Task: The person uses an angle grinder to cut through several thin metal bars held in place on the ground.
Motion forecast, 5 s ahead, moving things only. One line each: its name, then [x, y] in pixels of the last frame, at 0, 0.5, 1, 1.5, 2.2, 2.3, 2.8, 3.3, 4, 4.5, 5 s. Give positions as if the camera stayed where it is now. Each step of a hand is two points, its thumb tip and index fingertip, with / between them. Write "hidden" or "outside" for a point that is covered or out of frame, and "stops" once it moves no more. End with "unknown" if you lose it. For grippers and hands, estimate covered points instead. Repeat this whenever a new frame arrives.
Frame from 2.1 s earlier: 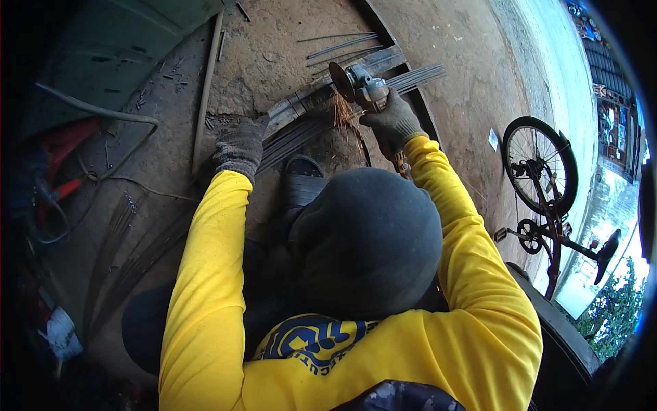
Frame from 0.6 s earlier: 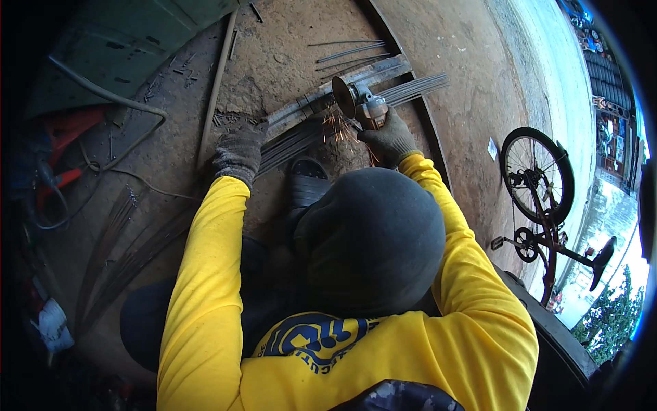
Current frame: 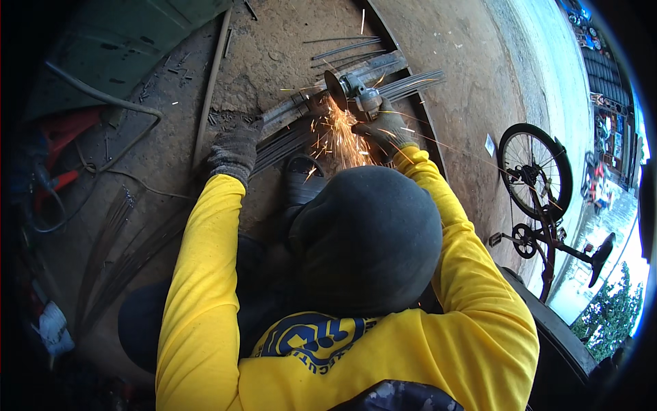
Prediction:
angle grinder: [364, 100] [365, 100] [364, 98] [365, 100] [365, 103] [365, 103] [364, 97] [368, 105] [394, 127] [385, 126] [380, 126]
long thin metal rod: [287, 112] [288, 113] [287, 111] [287, 112] [287, 113] [287, 114] [287, 112] [287, 111] [266, 124] [269, 119] [288, 107]
left hand: [261, 126]/[246, 122] [260, 123]/[242, 127] [258, 126]/[245, 126] [263, 128]/[245, 127] [253, 129]/[249, 124] [248, 131]/[249, 123] [253, 128]/[248, 125] [244, 132]/[249, 121] [233, 144]/[238, 131] [235, 141]/[241, 125] [247, 132]/[256, 118]
right hand: [356, 129]/[377, 101] [358, 130]/[381, 103] [355, 127]/[378, 98] [357, 129]/[376, 103] [358, 133]/[381, 103] [359, 133]/[383, 102] [356, 127]/[377, 97] [358, 133]/[377, 109] [374, 152]/[389, 141] [365, 152]/[383, 139] [361, 154]/[382, 138]

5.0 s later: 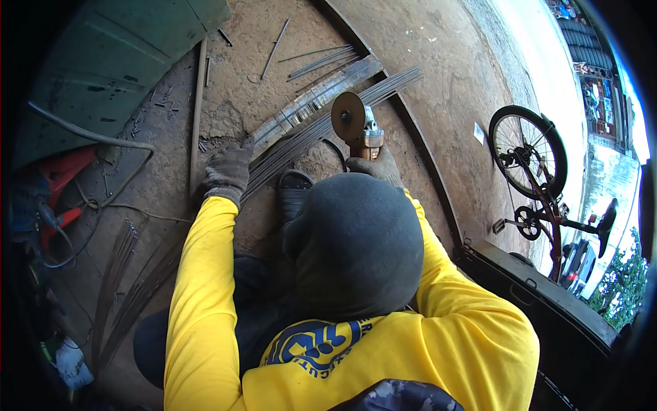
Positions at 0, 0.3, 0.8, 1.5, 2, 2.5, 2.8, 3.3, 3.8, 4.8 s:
angle grinder: [363, 133] [363, 133] [363, 134] [358, 134] [357, 135] [357, 135] [356, 132] [356, 108] stops
left hand: [237, 155]/[244, 141] [245, 148]/[248, 137] stops
right hand: [348, 162]/[368, 144] [348, 163]/[369, 146] [347, 164]/[366, 147] [344, 165]/[362, 146] [344, 166]/[363, 146] [343, 165]/[362, 145] [345, 162]/[363, 142] [352, 136]/[367, 109] [351, 130]/[365, 105] [350, 131]/[366, 108]

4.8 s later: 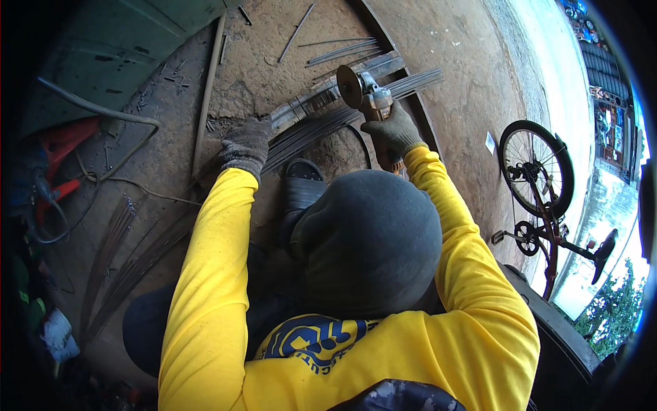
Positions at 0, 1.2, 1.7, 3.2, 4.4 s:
angle grinder: [374, 100] [364, 107] [363, 102] [365, 108] [368, 112]
left hand: [258, 128]/[262, 121] [252, 134]/[255, 126] stops
right hand: [364, 126]/[383, 104] [358, 135]/[378, 105] [354, 130]/[379, 100] [357, 136]/[377, 108] [358, 141]/[377, 116]

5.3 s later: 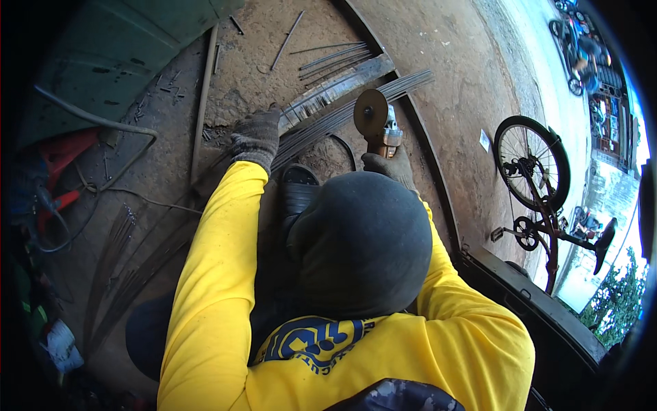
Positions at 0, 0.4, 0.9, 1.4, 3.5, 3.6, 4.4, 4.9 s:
angle grinder: [384, 130] [372, 133] [371, 132] [368, 135] [367, 135] [367, 136] [364, 135] [367, 112]
long thin metal rod: [299, 107] [255, 136] [281, 118] [288, 112] [290, 112] [290, 113] [291, 113] [287, 117]
left hand: [267, 123]/[266, 115] [220, 162]/[226, 143] [247, 139]/[252, 126] [248, 138]/[259, 123] [252, 138]/[264, 121] [252, 137]/[264, 122] [257, 134]/[263, 120] [255, 133]/[254, 130]
right hand: [365, 156]/[381, 142] [357, 159]/[378, 142] [353, 162]/[375, 145] [352, 162]/[374, 146] [352, 163]/[373, 146] [352, 163]/[373, 146] [349, 164]/[369, 145] [357, 142]/[374, 118]

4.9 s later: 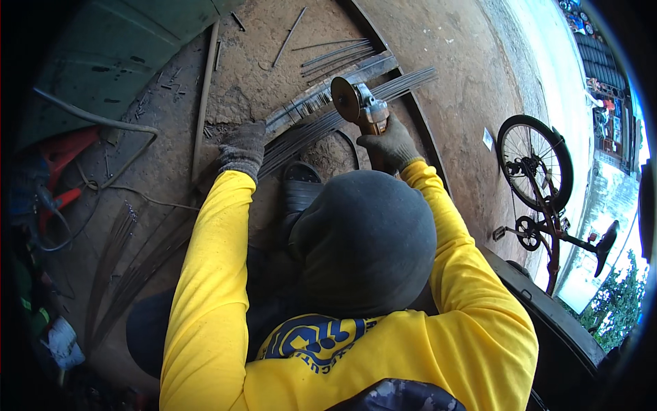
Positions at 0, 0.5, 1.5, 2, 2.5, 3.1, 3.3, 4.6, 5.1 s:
angle grinder: [370, 110] [366, 96] [368, 100] [362, 112] [359, 111] [358, 110] [360, 114] [368, 114] [359, 112]
left hand: [257, 130]/[256, 127] [257, 129]/[257, 127] [257, 130]/[257, 126] [250, 141]/[246, 141] [255, 138]/[246, 140] [254, 140]/[250, 138] [253, 138]/[245, 141] [249, 141]/[248, 137] [247, 137]/[248, 135]
right hand: [360, 140]/[377, 115] [362, 125]/[376, 99] [360, 127]/[378, 104] [356, 141]/[373, 115] [354, 139]/[371, 110] [351, 137]/[370, 108] [353, 141]/[373, 113] [360, 143]/[379, 119] [351, 140]/[370, 115]

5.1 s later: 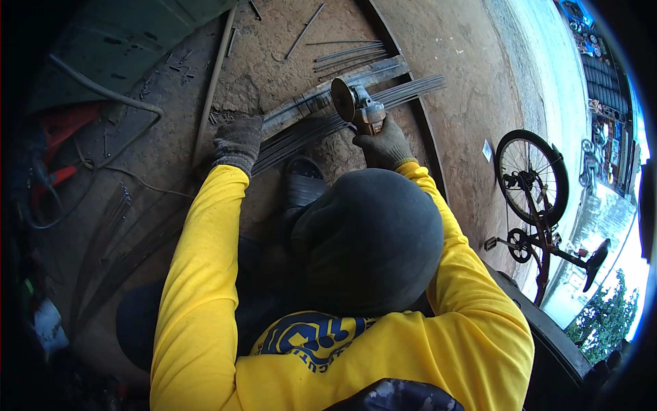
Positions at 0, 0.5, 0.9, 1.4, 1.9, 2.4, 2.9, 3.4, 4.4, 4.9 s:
angle grinder: [368, 112] [366, 109] [365, 104] [365, 106] [370, 108] [388, 129] [385, 130] [378, 131] stops
long thin metal rod: [287, 111] [287, 112] [287, 112] [287, 111] [287, 112] [271, 122] [267, 124] [299, 103] stops
left hand: [252, 127]/[253, 125] [253, 127]/[254, 124] [252, 127]/[253, 124] [253, 127]/[254, 123] [252, 127]/[252, 123] [235, 138]/[239, 128] [237, 140]/[241, 124] [262, 121]/[269, 110] stops
right hand: [357, 139]/[377, 117] [357, 135]/[375, 110] [357, 133]/[379, 105] [356, 134]/[377, 107] [358, 135]/[379, 114] [370, 152]/[387, 139] [366, 155]/[384, 141] [358, 157]/[378, 142] stops

